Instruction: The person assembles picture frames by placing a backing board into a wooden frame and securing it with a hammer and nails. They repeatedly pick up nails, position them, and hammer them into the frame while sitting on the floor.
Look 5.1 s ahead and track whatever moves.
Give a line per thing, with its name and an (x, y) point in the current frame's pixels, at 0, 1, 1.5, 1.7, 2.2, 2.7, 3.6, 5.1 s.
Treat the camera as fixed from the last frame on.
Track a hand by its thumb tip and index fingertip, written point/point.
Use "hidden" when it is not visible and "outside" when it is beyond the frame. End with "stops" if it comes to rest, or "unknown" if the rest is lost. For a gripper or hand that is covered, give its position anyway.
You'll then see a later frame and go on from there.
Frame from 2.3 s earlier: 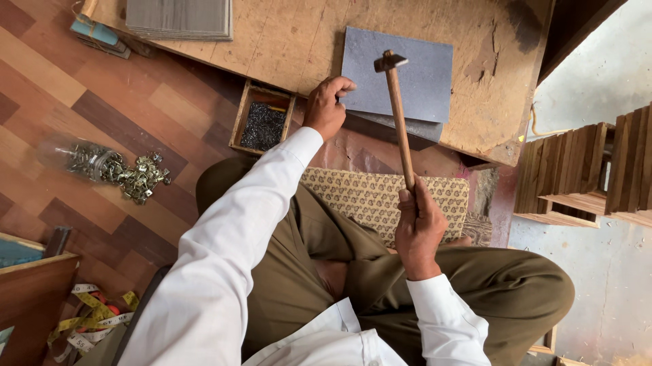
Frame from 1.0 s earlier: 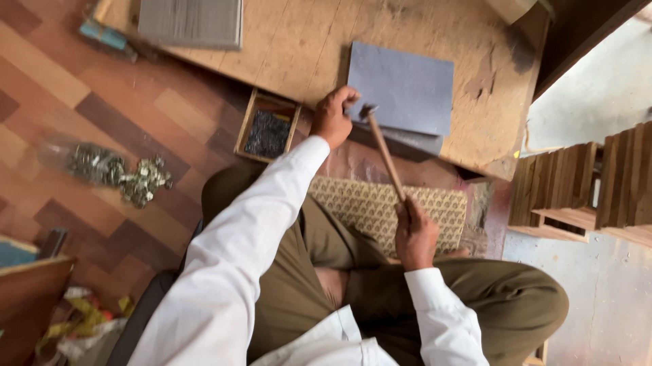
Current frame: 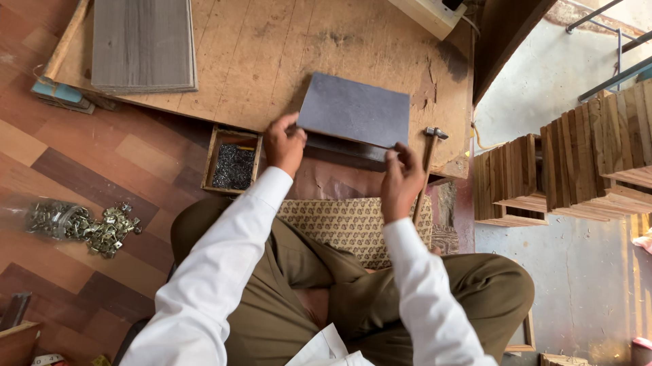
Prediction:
wooden-handled hammer: (426, 173) (414, 170) (410, 169) (411, 169) (409, 168) (407, 167) (409, 170) (385, 163)
wooden picture frame with blue-gray backing board: (356, 111) (342, 100) stops
left hand: (302, 130)/(298, 116) (306, 143)/(316, 114) (246, 161)/(246, 160) (225, 173)/(231, 171) (235, 167)/(233, 163) (241, 143)/(240, 149) (333, 139)/(335, 139) (325, 140)/(332, 127)
right hand: (387, 152)/(397, 144) (384, 210)/(396, 198) (384, 208)/(391, 198) (384, 208)/(390, 199) (381, 207)/(390, 196) (381, 204)/(389, 195) (388, 207)/(387, 202) (388, 230)/(396, 217)

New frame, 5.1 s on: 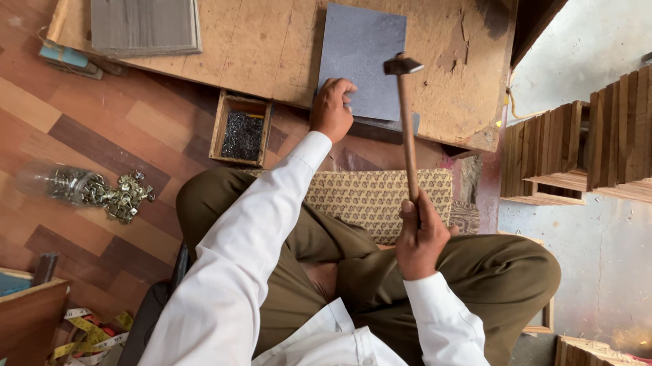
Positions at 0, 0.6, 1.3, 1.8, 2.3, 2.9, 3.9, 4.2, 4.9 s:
wooden-handled hammer: (407, 132) (404, 147) (394, 149) (392, 150) (392, 150) (391, 153) (383, 152) (389, 149) (415, 133)
left hand: (343, 105)/(352, 91) (347, 108)/(353, 96) (320, 83)/(327, 81) (325, 94)/(332, 94) (330, 96)/(328, 101) (353, 103)/(356, 107) (357, 108)/(355, 109) (356, 110)/(355, 110) (346, 106)/(355, 91)
right hand: (407, 205)/(416, 190) (401, 200)/(400, 193) (391, 199)/(389, 191) (390, 200)/(389, 192) (390, 200)/(389, 193) (388, 201)/(388, 195) (392, 206)/(401, 194) (396, 206)/(406, 193) (412, 203)/(421, 188)

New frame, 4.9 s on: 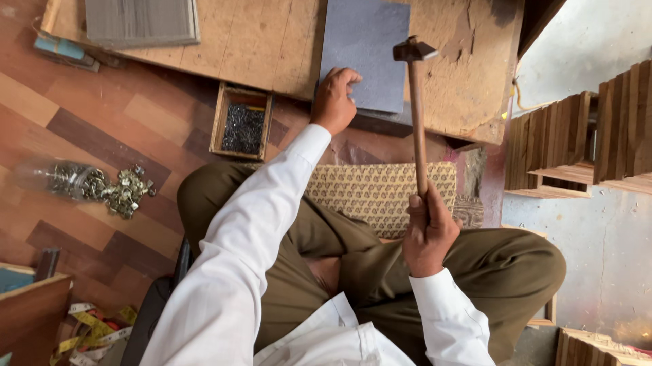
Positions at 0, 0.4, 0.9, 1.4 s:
wooden-handled hammer: (419, 124) (408, 141) (437, 147) (431, 164)
wooden picture frame with blue-gray backing board: (364, 55) (364, 55) (364, 50) (396, 47)
left hand: (348, 97)/(357, 81) (350, 97)/(358, 80) (354, 100)/(363, 97) (316, 36)/(320, 31)
right hand: (415, 196)/(424, 181) (413, 196)/(420, 183) (424, 187)/(412, 183) (447, 168)/(455, 150)

